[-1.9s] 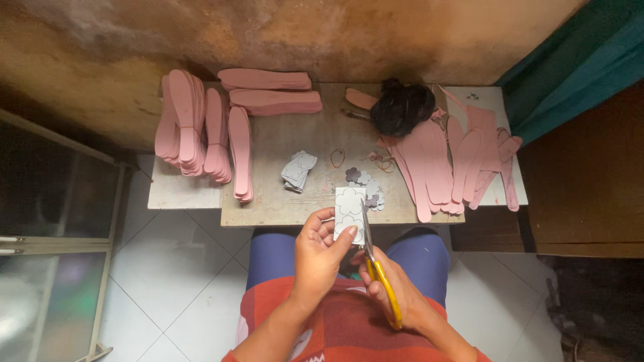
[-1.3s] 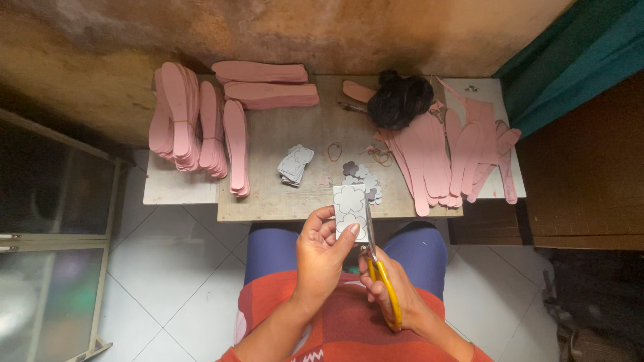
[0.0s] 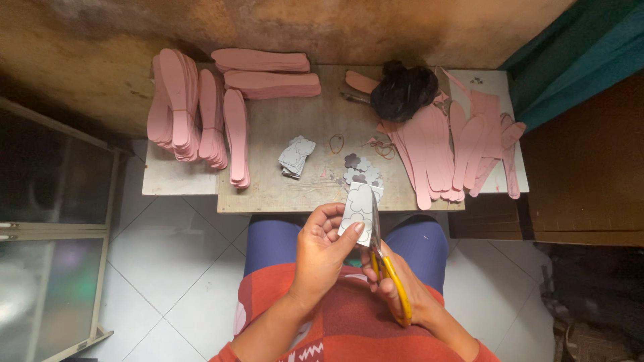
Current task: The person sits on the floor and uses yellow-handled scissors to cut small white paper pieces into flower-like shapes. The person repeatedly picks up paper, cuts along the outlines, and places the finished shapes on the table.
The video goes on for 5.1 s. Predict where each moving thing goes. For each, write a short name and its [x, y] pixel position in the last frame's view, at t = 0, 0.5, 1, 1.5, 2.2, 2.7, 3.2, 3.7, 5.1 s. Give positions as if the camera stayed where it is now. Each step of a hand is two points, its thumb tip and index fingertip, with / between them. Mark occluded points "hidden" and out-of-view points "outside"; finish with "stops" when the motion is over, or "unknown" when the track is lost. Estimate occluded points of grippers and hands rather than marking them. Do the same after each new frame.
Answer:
white paper piece with flower outlines: [358, 214] [359, 209] [371, 210] [370, 211] [372, 217] [369, 219] [368, 221] [373, 217] [380, 214]
left hand: [356, 226]/[348, 207] [350, 221]/[344, 199] [364, 225]/[353, 204] [362, 224]/[348, 197] [362, 224]/[348, 196] [358, 224]/[342, 189] [354, 221]/[338, 188] [360, 225]/[353, 209] [372, 226]/[359, 217]
right hand: [391, 285]/[356, 245] [387, 284]/[371, 271] [387, 278]/[358, 242] [389, 279]/[365, 260] [389, 279]/[363, 258] [392, 284]/[373, 270] [392, 284]/[376, 273] [397, 277]/[358, 256] [391, 273]/[361, 231]

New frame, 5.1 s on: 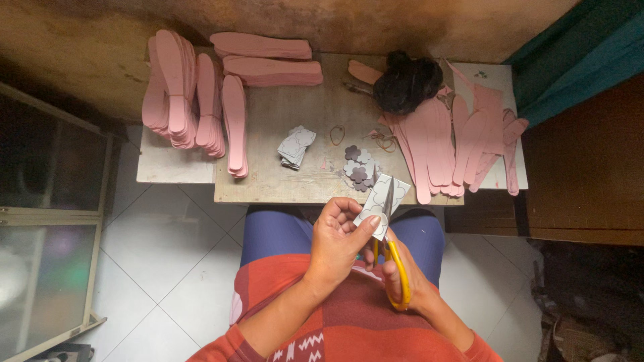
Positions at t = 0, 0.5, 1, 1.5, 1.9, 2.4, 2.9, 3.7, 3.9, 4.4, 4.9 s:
white paper piece with flower outlines: [380, 207] [381, 208] [374, 210] [366, 213] [371, 216] [363, 217] [356, 209] [358, 208] [355, 206] [352, 202] [357, 206]
left hand: [372, 220]/[359, 210] [372, 220]/[360, 211] [362, 219]/[352, 205] [356, 215]/[349, 201] [365, 217]/[358, 205] [362, 216]/[358, 201] [353, 205]/[340, 181] [363, 214]/[349, 188] [360, 213]/[345, 183] [355, 209]/[340, 181] [362, 211]/[353, 194]
right hand: [390, 267]/[360, 224] [396, 268]/[358, 225] [394, 269]/[363, 242] [394, 273]/[373, 258] [392, 271]/[361, 242] [392, 271]/[368, 252] [389, 271]/[368, 258] [389, 267]/[366, 251] [388, 268]/[367, 251] [389, 272]/[375, 262] [390, 269]/[365, 252]

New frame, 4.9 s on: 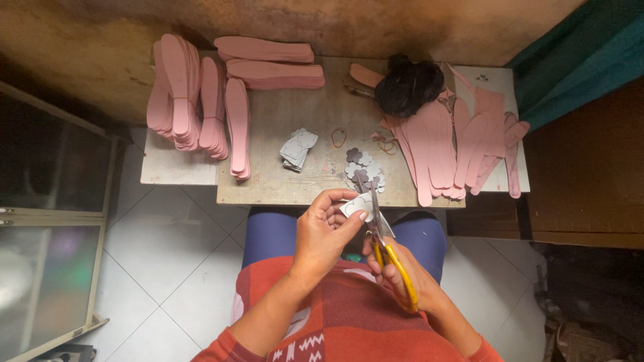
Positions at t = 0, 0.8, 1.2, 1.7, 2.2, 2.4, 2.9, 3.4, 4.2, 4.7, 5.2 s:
yellow-handled scissors: [382, 244] [379, 248] [380, 247] [382, 246] [383, 244] [381, 247] [383, 246] [384, 246] [379, 248] [379, 254] [379, 257]
white paper piece with flower outlines: [358, 208] [350, 208] [357, 211] [360, 212] [367, 216] [362, 213] [365, 222] [363, 223] [356, 220] [350, 222] [350, 224]
left hand: [363, 213]/[355, 196] [352, 211]/[349, 195] [357, 212]/[354, 200] [361, 215]/[354, 202] [364, 220]/[354, 214] [357, 216]/[347, 210] [365, 223]/[360, 211] [364, 219]/[362, 214] [353, 215]/[354, 207] [355, 224]/[332, 185] [354, 229]/[337, 186]
right hand: [390, 271]/[366, 254] [387, 273]/[373, 263] [397, 269]/[357, 255] [396, 272]/[366, 259] [398, 270]/[360, 250] [396, 273]/[360, 251] [395, 272]/[355, 246] [398, 273]/[361, 256] [389, 278]/[363, 261] [392, 285]/[364, 263] [399, 284]/[356, 261]

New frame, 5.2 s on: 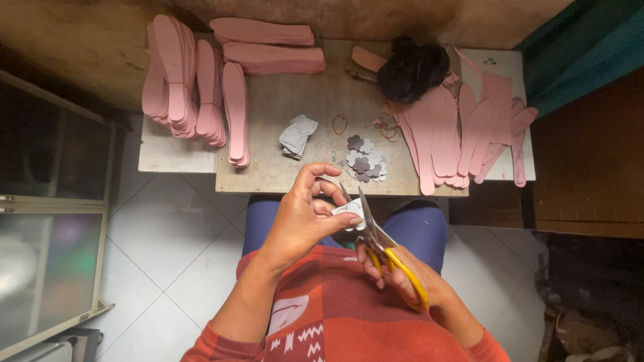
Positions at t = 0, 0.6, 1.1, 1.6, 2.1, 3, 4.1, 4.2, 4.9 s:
yellow-handled scissors: [379, 246] [379, 248] [383, 237] [388, 236] [387, 238] [386, 236] [382, 230] stops
white paper piece with flower outlines: [350, 213] [347, 214] [361, 209] [373, 214] [370, 214] [369, 214] [360, 202] [362, 205] [356, 203]
left hand: [355, 218]/[337, 174] [352, 216]/[335, 172] [362, 210]/[350, 190] [368, 214]/[365, 198] [366, 213]/[364, 197] [367, 209]/[365, 193] [367, 206]/[354, 180] [368, 209]/[357, 184] [361, 207]/[356, 186]
right hand: [399, 274]/[356, 251] [398, 282]/[380, 268] [403, 267]/[362, 251] [401, 267]/[366, 245] [391, 265]/[370, 245] [397, 264]/[362, 220] [389, 257]/[365, 236] [390, 257]/[360, 225] [391, 256]/[364, 238]

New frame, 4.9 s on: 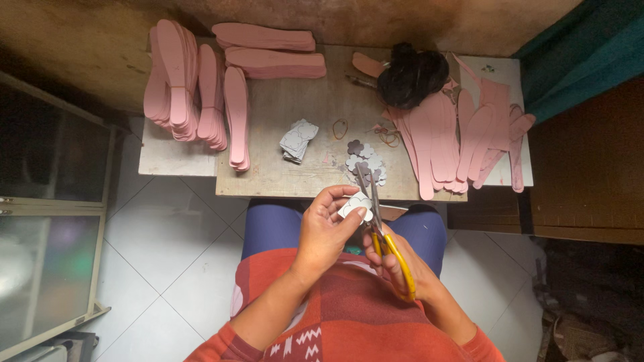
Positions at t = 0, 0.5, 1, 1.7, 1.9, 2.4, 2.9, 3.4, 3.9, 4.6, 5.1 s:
yellow-handled scissors: [380, 232] [377, 222] [371, 195] [370, 198] [370, 197] [374, 198] [373, 203] [373, 208] [376, 211] stops
white paper piece with flower outlines: [356, 207] [352, 193] [348, 172] [342, 166] [342, 164] [355, 166] [352, 166] [352, 170] [354, 173] [354, 177] [358, 183]
left hand: [361, 211]/[356, 191] [356, 196]/[354, 177] [356, 173]/[354, 156] [348, 169]/[339, 147] [346, 166]/[331, 144] [357, 175]/[343, 154] [353, 175]/[337, 152] [352, 177]/[334, 151] [353, 180]/[337, 151] [347, 181]/[333, 152] [354, 189]/[351, 172]
right hand: [391, 260]/[364, 242] [386, 247]/[365, 238] [377, 214]/[356, 208] [374, 213]/[365, 216] [372, 215]/[364, 215] [377, 219]/[361, 209] [381, 225]/[365, 219] [378, 229]/[362, 221] [383, 234]/[368, 227] [380, 240]/[376, 236] [393, 241]/[359, 226]

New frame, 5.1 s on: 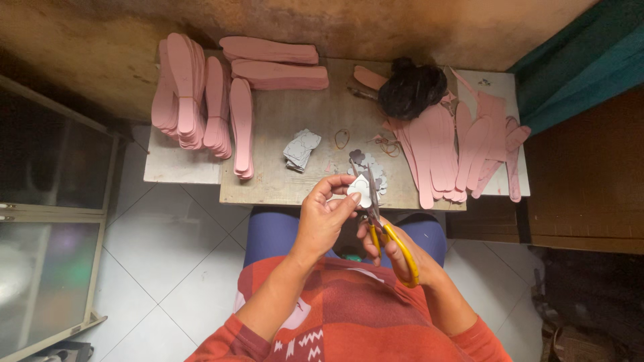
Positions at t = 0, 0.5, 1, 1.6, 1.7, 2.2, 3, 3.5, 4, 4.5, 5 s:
white paper piece with flower outlines: [359, 191] [365, 202] [368, 206] [365, 208] [366, 211] [363, 212] [357, 206] [360, 205] [352, 200] [361, 200] [359, 198]
left hand: [356, 197]/[353, 180] [364, 208]/[362, 199] [366, 209]/[363, 202] [366, 207]/[360, 197] [367, 210]/[364, 201] [366, 211]/[363, 198] [361, 205]/[354, 186] [364, 208]/[354, 179] [355, 204]/[344, 174] [366, 207]/[353, 183] [362, 207]/[349, 181]
right hand: [394, 249]/[360, 234] [399, 253]/[358, 232] [396, 256]/[364, 235] [386, 256]/[362, 226] [386, 257]/[362, 211] [388, 262]/[363, 216] [386, 259]/[371, 245] [389, 258]/[366, 231] [391, 260]/[375, 250] [385, 255]/[365, 233] [388, 257]/[371, 241]

